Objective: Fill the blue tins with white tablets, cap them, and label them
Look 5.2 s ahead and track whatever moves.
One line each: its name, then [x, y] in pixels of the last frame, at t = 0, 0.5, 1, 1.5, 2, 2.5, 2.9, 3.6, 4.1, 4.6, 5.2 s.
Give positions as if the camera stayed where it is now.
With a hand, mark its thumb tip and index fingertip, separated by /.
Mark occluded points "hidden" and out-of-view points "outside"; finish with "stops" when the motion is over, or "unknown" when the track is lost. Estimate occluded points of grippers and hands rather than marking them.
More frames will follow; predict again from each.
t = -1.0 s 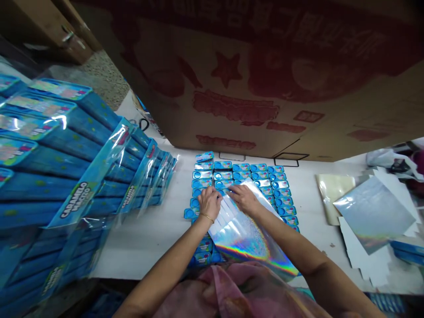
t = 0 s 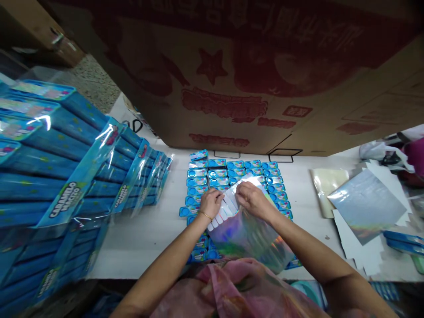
holographic sticker sheet: [248, 228] [221, 219] [221, 219] [221, 219] [246, 230] [250, 229] [232, 226] [232, 226] [232, 226] [249, 229] [246, 231]
holographic sticker strip: [230, 191] [208, 181] [191, 175] [193, 176] [197, 181] stops
holographic sticker strip: hidden hidden hidden hidden hidden [240, 198] [216, 185] [191, 184] [199, 190] stops
left hand: [223, 195]/[224, 197] [199, 184]/[198, 179] [184, 174]/[180, 169] [183, 180]/[186, 174] [230, 194]/[229, 193] [227, 192]/[228, 192] [204, 185]/[209, 184] [184, 183]/[181, 178] [192, 185]/[196, 179] [234, 189]/[233, 191] [213, 185]/[221, 186]
right hand: [236, 194]/[235, 197] [213, 177]/[214, 179] [197, 170]/[197, 173] [204, 176]/[198, 172] [235, 189]/[230, 185] [245, 195]/[243, 197] [222, 182]/[223, 184] [197, 179]/[198, 181] [229, 179]/[222, 174] [241, 192]/[235, 187] [236, 186]/[236, 188]

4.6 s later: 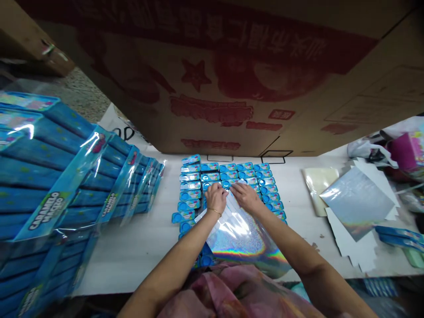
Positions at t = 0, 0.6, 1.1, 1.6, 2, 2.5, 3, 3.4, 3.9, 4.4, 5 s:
holographic sticker sheet: [240, 231] [234, 233] [234, 233] [234, 233] [234, 233] [244, 235] [245, 244] [237, 241] [237, 241] [237, 241] [249, 234]
holographic sticker strip: hidden [218, 194] [183, 198] [187, 198] [188, 200] [191, 205] stops
holographic sticker strip: hidden hidden hidden hidden hidden hidden [228, 204] [189, 218] [183, 206] hidden hidden
left hand: [227, 193]/[226, 194] [205, 189]/[213, 189] [176, 197]/[171, 192] [177, 197]/[176, 192] [193, 192]/[196, 188] [229, 193]/[229, 194] [216, 193]/[222, 192] [182, 214]/[181, 208] [175, 205]/[173, 199] [175, 202]/[175, 195] [233, 204]/[231, 193]
right hand: [234, 195]/[228, 190] [227, 189]/[228, 191] [192, 196]/[191, 198] [195, 197]/[192, 192] [219, 191]/[213, 186] [240, 195]/[236, 191] [239, 201]/[238, 204] [197, 214]/[199, 216] [191, 204]/[192, 205] [221, 198]/[214, 193] [245, 191]/[240, 188]

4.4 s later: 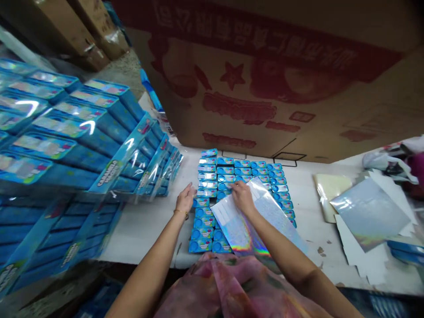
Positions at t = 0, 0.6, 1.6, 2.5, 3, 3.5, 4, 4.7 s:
holographic sticker sheet: [253, 221] [262, 221] [270, 224] [271, 248] [259, 244] [259, 244] [259, 244] [256, 240]
holographic sticker strip: hidden hidden hidden [252, 194] [236, 203] [195, 206] [195, 202] hidden
left hand: [193, 188]/[193, 182] [245, 197]/[244, 187] [252, 184]/[253, 186] [251, 197]/[251, 200] [220, 199]/[228, 196] [190, 208]/[186, 201] [188, 202]/[185, 196] [211, 203]/[214, 199]
right hand: [235, 189]/[229, 184] [257, 186]/[252, 183] [260, 183]/[253, 181] [261, 202]/[255, 199] [243, 203]/[245, 206] [203, 204]/[203, 208] [202, 202]/[201, 205] [237, 197]/[231, 192]

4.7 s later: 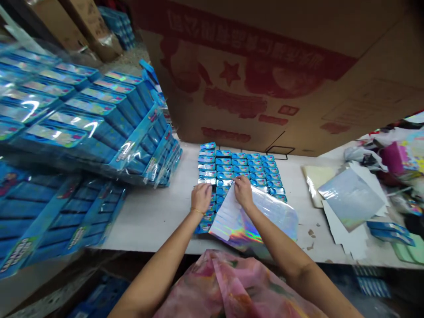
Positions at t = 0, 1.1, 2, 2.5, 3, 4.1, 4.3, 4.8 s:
holographic sticker sheet: [253, 216] [253, 220] [252, 222] [252, 222] [252, 222] [255, 220] [260, 218] [267, 217]
holographic sticker strip: hidden hidden [236, 190] [197, 198] [204, 198] stops
left hand: [211, 189]/[214, 186] [235, 184]/[234, 184] [222, 188]/[226, 188] [193, 198]/[189, 195] [197, 198]/[195, 195] [230, 238]/[211, 224] [237, 228]/[210, 212] [244, 227]/[242, 217]
right hand: [235, 184]/[229, 179] [243, 186]/[236, 179] [244, 189]/[244, 191] [207, 195]/[206, 198] [212, 197]/[211, 196] [272, 197]/[274, 197] [288, 195]/[287, 190] [303, 197]/[295, 189]

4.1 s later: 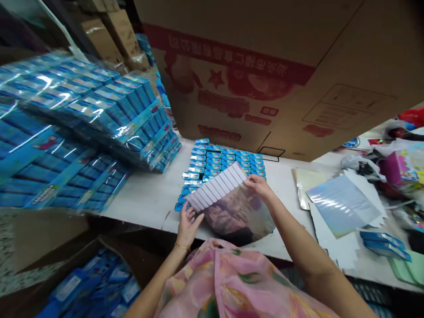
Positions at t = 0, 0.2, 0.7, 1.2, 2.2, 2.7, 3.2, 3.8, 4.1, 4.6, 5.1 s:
holographic sticker sheet: [229, 203] [231, 200] [237, 200] [231, 217] [250, 198] [245, 201] stops
holographic sticker strip: hidden hidden hidden hidden hidden [203, 190] [185, 185] [185, 191] stops
left hand: [202, 214]/[189, 202] [206, 202]/[187, 188] [209, 198]/[210, 192] [215, 206]/[215, 206] [219, 188]/[218, 190] [191, 185]/[199, 187] [179, 183]/[179, 185] [181, 190]/[181, 190] [178, 189]/[180, 188] [214, 191]/[212, 190] [214, 186]/[213, 187]
right hand: [244, 182]/[247, 184] [256, 180]/[259, 178] [268, 182]/[266, 177] [240, 204]/[237, 205] [222, 193]/[218, 191] [211, 186]/[211, 190] [192, 184]/[192, 187] [192, 191]/[193, 192] [195, 196]/[192, 191] [217, 190]/[214, 187] [224, 192]/[223, 194]

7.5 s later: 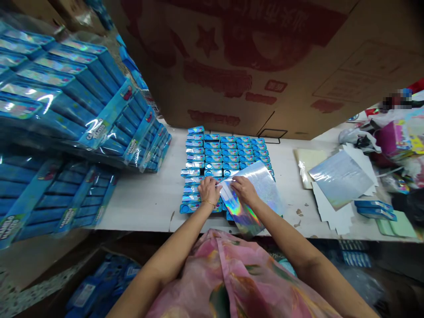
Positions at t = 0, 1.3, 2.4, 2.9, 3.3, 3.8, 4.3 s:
holographic sticker strip: hidden [197, 211] [184, 211] [187, 210] [188, 210] hidden hidden
left hand: [221, 186]/[218, 185] [191, 211]/[189, 203] [176, 213]/[179, 208] [172, 209]/[178, 208] [180, 204]/[182, 207] [201, 195]/[199, 181] [200, 184]/[195, 173]
right hand: [231, 186]/[228, 183] [203, 205]/[205, 207] [195, 213]/[193, 208] [200, 216]/[195, 209] [199, 218]/[191, 211] [203, 198]/[199, 190] [179, 157]/[184, 144]

